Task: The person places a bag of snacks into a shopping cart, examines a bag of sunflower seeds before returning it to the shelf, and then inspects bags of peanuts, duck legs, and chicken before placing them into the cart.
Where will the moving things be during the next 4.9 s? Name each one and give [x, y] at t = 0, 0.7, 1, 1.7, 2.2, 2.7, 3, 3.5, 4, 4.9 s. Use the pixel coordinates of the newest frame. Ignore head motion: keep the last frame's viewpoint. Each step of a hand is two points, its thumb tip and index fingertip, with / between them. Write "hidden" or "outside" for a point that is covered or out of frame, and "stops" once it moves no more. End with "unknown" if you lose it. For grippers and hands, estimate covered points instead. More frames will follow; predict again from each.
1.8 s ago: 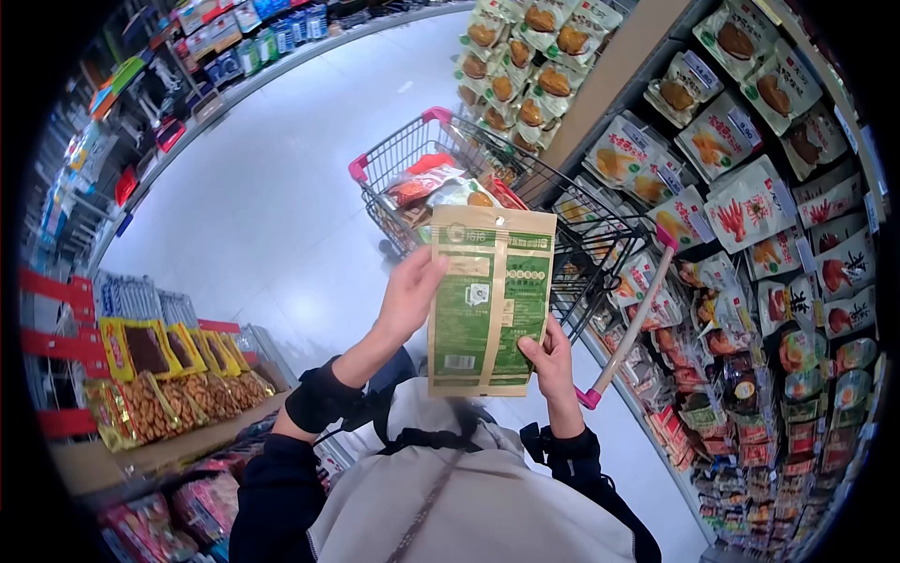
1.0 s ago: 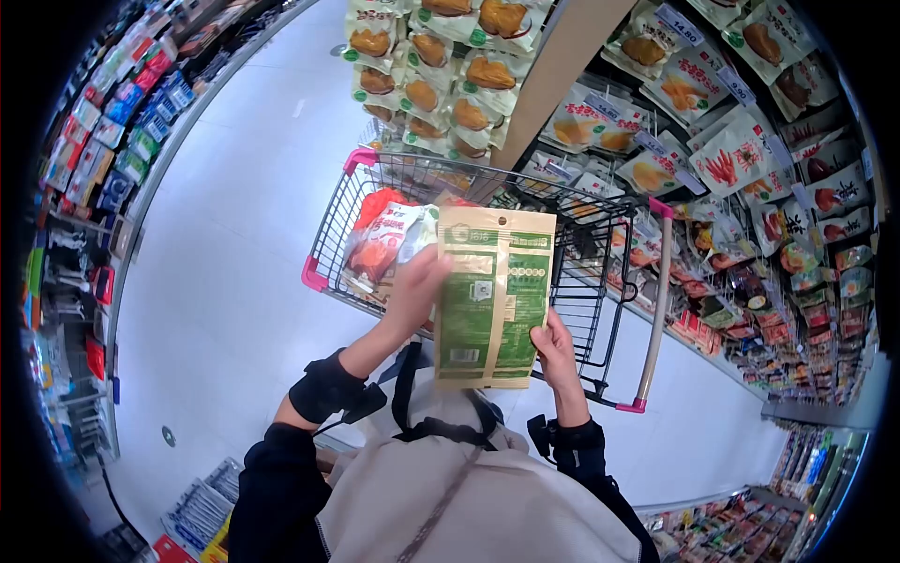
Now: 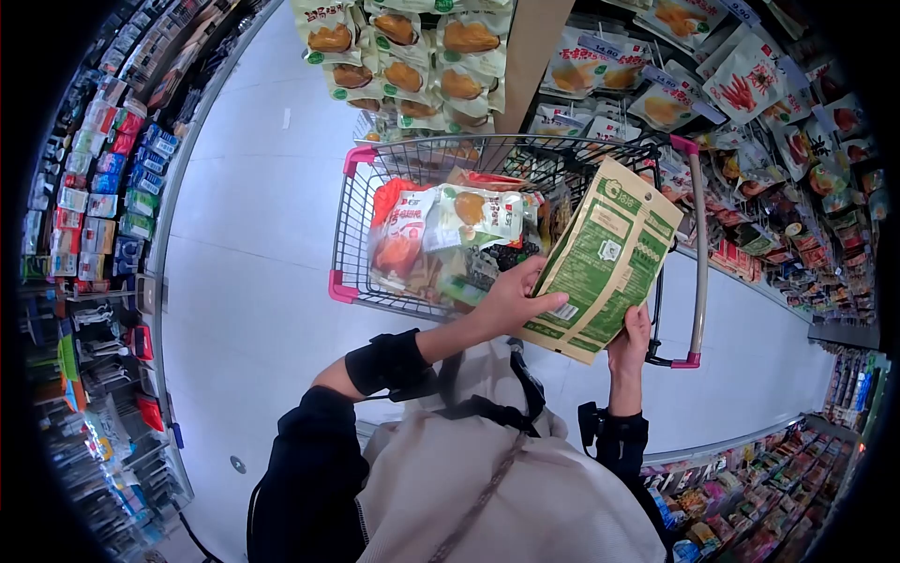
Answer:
green and tan snack bag: [600, 262] [421, 206] [441, 239] stops
shopping cart with pink corners: [509, 239] [509, 239] [509, 239] [509, 239] [522, 237] [532, 238] [540, 236] [563, 241] stops
left hand: [565, 298]/[564, 273] [405, 230]/[394, 212] [421, 251]/[412, 233] [379, 282]/[379, 270] [376, 309]/[377, 302] [395, 307]/[395, 303] [401, 302]/[401, 298] [428, 301]/[422, 285] [687, 380]/[689, 363] [785, 389]/[788, 379]
right hand: [634, 306]/[628, 282] [607, 312]/[600, 304] [600, 313]/[593, 306] [574, 339]/[580, 328] [577, 349]/[580, 340] [591, 348]/[594, 341] [596, 346]/[599, 340] [630, 352]/[641, 336] [714, 439]/[717, 427] [751, 461]/[748, 449]

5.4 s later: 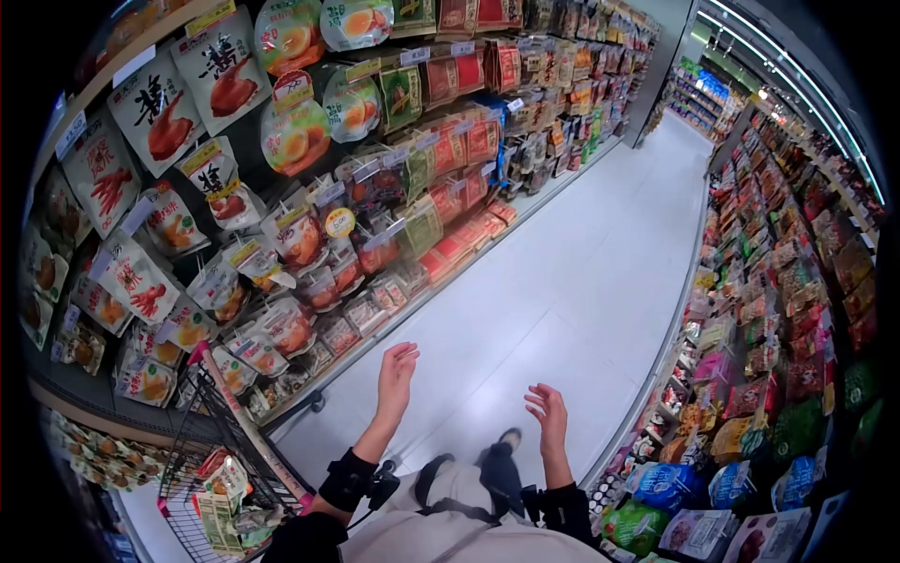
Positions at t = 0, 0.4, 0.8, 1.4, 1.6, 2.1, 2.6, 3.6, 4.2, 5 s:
left hand: [412, 359]/[409, 343] [479, 293]/[472, 284] [569, 230]/[564, 222] [547, 198]/[541, 195] [543, 175]/[537, 172] [562, 137]/[557, 132] [562, 130]/[556, 127] [549, 119]/[543, 118] [543, 110]/[539, 109] [552, 83]/[548, 80]
right hand: [555, 393]/[540, 386] [594, 317]/[577, 315] [644, 269]/[631, 268] [623, 209]/[612, 214] [617, 183]/[607, 188] [596, 144]/[585, 149] [594, 125]/[586, 130] [564, 116]/[560, 117] [561, 69]/[556, 71] outside

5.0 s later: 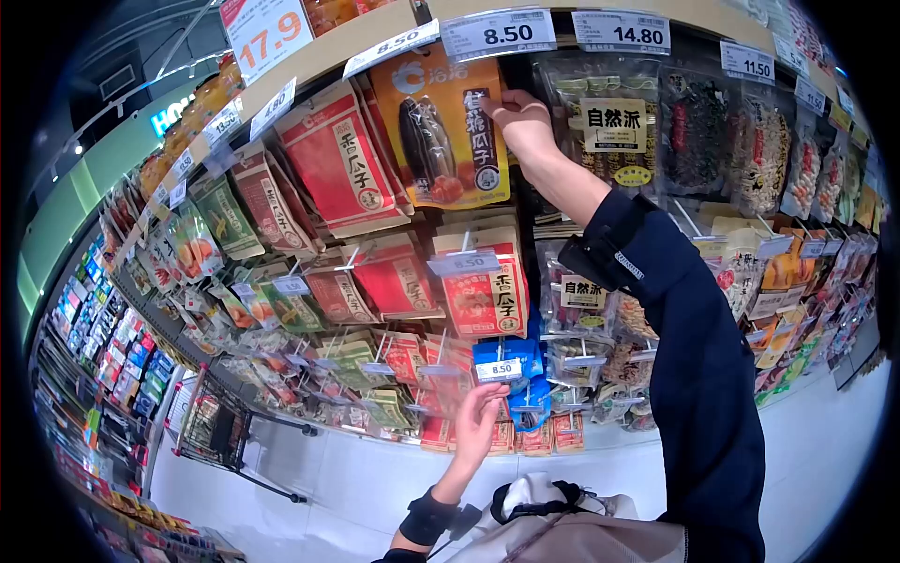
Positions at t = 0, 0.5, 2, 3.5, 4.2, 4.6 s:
orange bag of sunflower seeds: [444, 127] [446, 135] [452, 346] [492, 376] [480, 407] [468, 417]
left hand: [498, 400]/[499, 386] [493, 404]/[494, 389] [439, 411]/[425, 380] [469, 473]/[456, 445] [419, 474]/[430, 454] [434, 496]/[440, 470]
right hand: [480, 100]/[485, 104] [491, 107]/[483, 107] [503, 339]/[491, 338] [492, 420]/[492, 399] [491, 439]/[487, 410] [486, 446]/[480, 419]

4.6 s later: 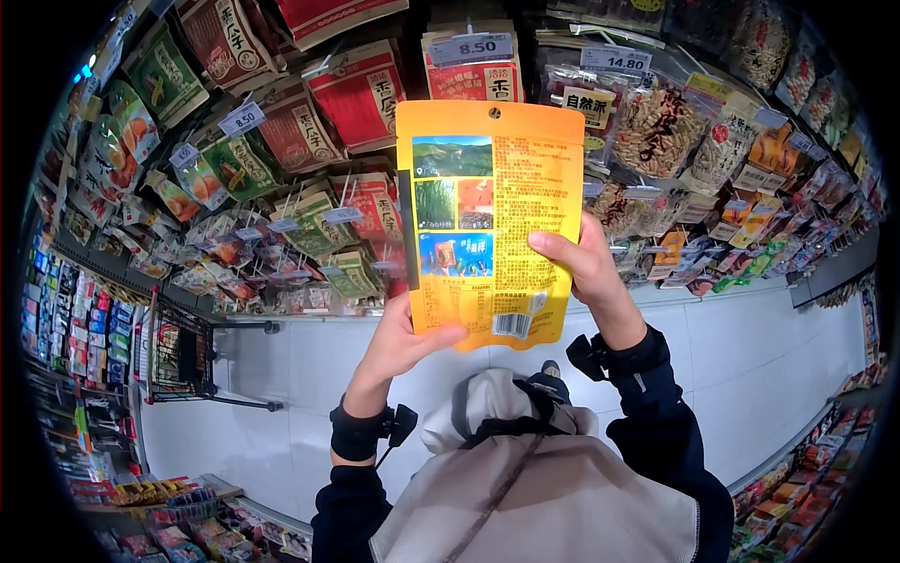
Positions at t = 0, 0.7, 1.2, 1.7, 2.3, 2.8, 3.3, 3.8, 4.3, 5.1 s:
orange bag of sunflower seeds: [488, 222] [488, 225] [486, 224] [485, 188] [457, 237] [461, 253] [463, 249] [461, 256] [453, 243] [433, 264]
left hand: [462, 333]/[461, 296] [462, 345]/[462, 303] [456, 347]/[454, 300] [420, 261]/[403, 225] [383, 266]/[367, 231] [394, 283]/[372, 242] [388, 279]/[368, 239] [377, 291]/[363, 244] [365, 272]/[361, 239] [463, 302]/[493, 306]
right hand: [536, 239]/[517, 209] [539, 241]/[517, 209] [538, 251]/[519, 216] [543, 232]/[531, 203] [505, 275]/[478, 214] [468, 282]/[448, 213] [491, 266]/[488, 192] [496, 271]/[494, 196] [617, 210]/[635, 137] [484, 179]/[467, 166]

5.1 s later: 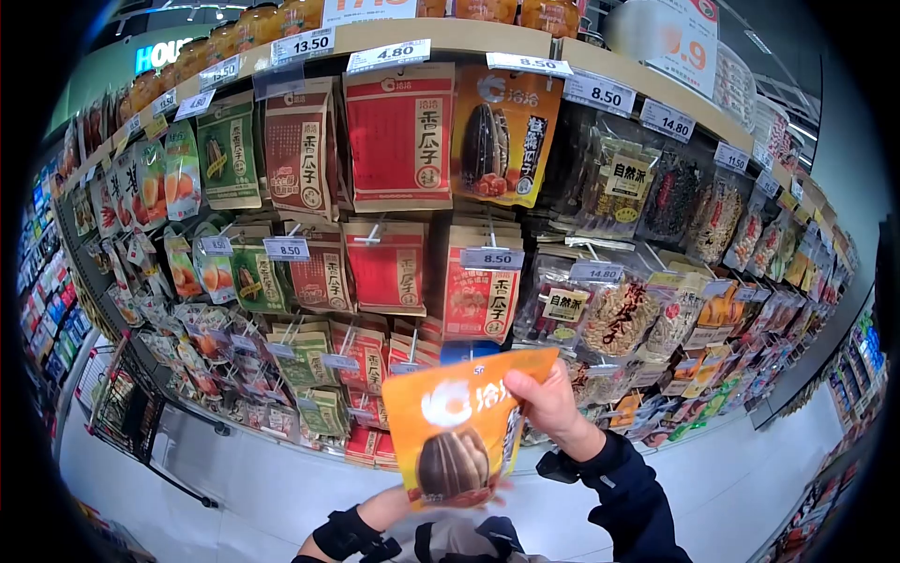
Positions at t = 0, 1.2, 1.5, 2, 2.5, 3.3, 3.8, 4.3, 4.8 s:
orange bag of sunflower seeds: [461, 429] [502, 156] [504, 145] stops
left hand: [464, 457]/[485, 461] [514, 82]/[501, 81] [506, 65]/[499, 68] [505, 70]/[495, 67] [501, 76]/[488, 82] [480, 158]/[447, 122] [426, 295]/[378, 243] [484, 386]/[453, 342] [584, 432]/[567, 392]
right hand: [508, 380]/[495, 367] [556, 86]/[547, 85] [559, 76]/[549, 71] [557, 70]/[547, 66] [551, 78]/[549, 73] [540, 144]/[546, 140] [591, 271]/[581, 240] [582, 398]/[565, 376] [657, 441]/[637, 419]

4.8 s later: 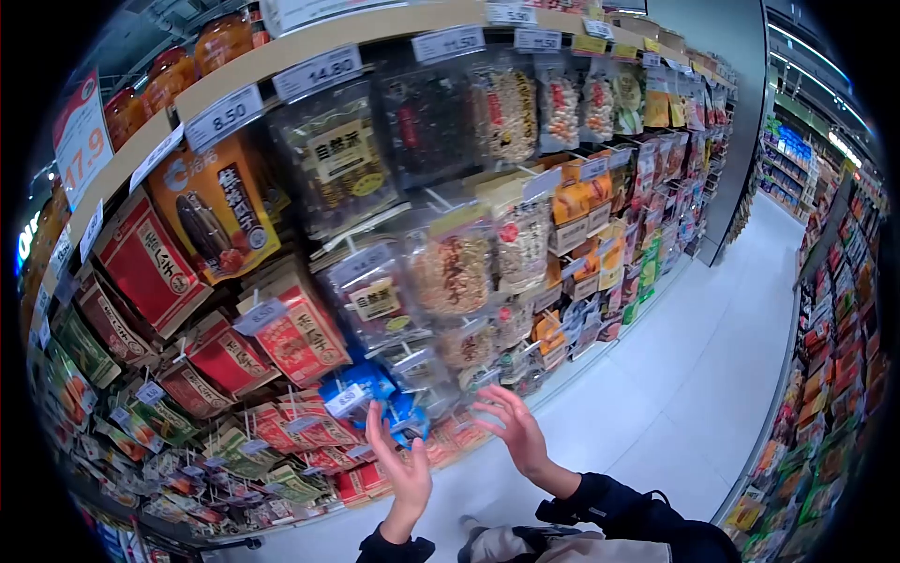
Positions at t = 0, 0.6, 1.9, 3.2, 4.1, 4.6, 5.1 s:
clear bag of peanuts: [598, 101] [598, 101] [598, 101] [609, 104] [655, 163] [653, 198] [650, 198]
left hand: [418, 438]/[373, 410] [594, 442]/[569, 417] [608, 267]/[597, 252] [647, 245]/[637, 235] [666, 223]/[635, 202] [667, 223]/[649, 214] [668, 224]/[647, 215]
right hand: [520, 407]/[494, 386] [687, 399]/[668, 387] [635, 239]/[630, 236] [621, 100]/[604, 97] [676, 170]/[653, 159] [672, 189]/[654, 194] [668, 195]/[651, 193]

